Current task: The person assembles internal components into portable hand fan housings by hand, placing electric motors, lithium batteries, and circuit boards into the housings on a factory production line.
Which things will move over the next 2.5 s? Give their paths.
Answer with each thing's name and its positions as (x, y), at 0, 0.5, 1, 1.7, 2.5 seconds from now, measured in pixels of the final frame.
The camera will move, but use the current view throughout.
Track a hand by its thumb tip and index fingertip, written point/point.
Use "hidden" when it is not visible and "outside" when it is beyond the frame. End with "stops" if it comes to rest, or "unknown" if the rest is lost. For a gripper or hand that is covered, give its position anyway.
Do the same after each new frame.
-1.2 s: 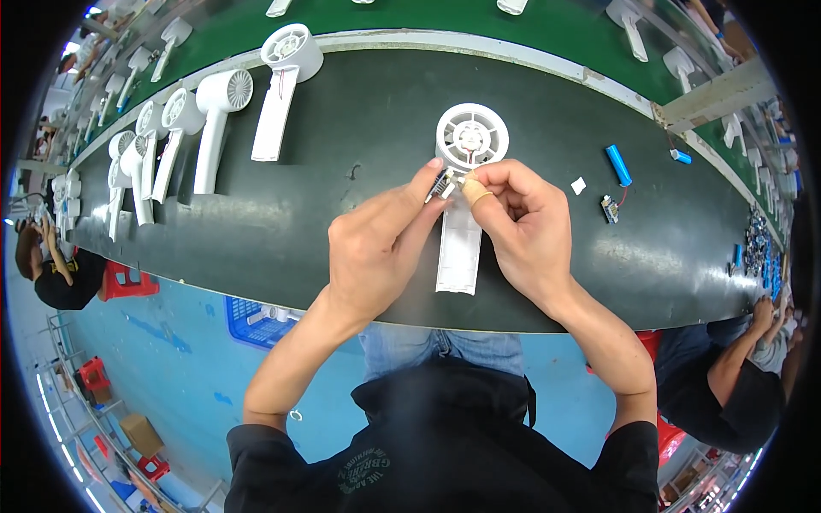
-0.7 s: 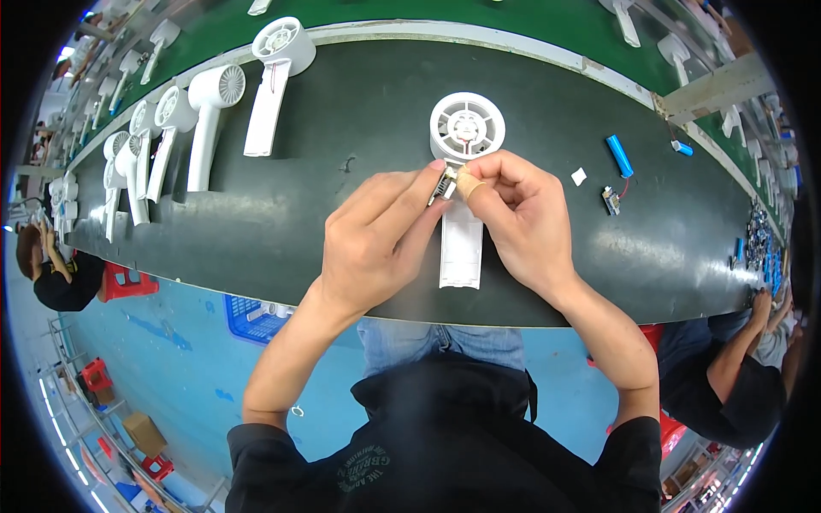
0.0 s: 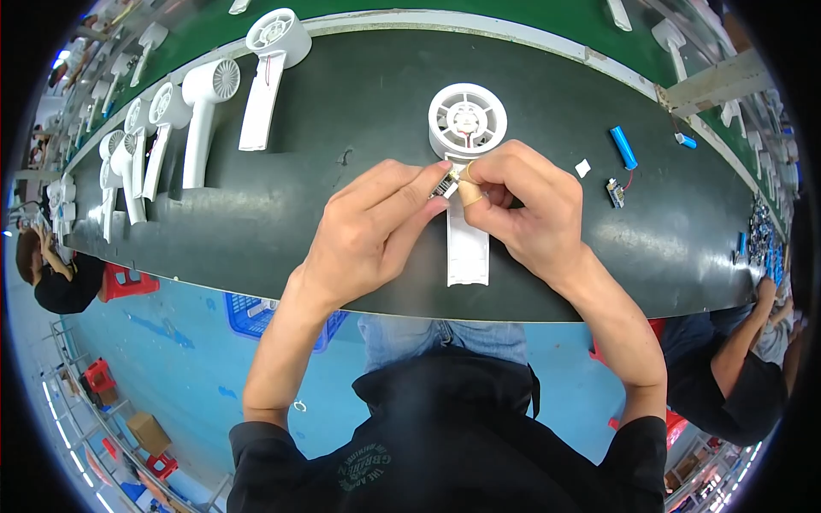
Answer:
white hand fan housing with motor: (467, 177) (465, 179) (470, 175) (472, 177) (161, 23)
small circuit board: (446, 185) (442, 182) (444, 180) (453, 188) (142, 31)
left hand: (432, 206)/(444, 166) (427, 200)/(441, 161) (429, 201)/(449, 155) (429, 208)/(453, 167) (155, 31)/(144, 28)
right hand: (468, 184)/(474, 178) (466, 182)/(472, 176) (467, 175)/(472, 170) (471, 184)/(475, 177) (526, 152)/(532, 120)

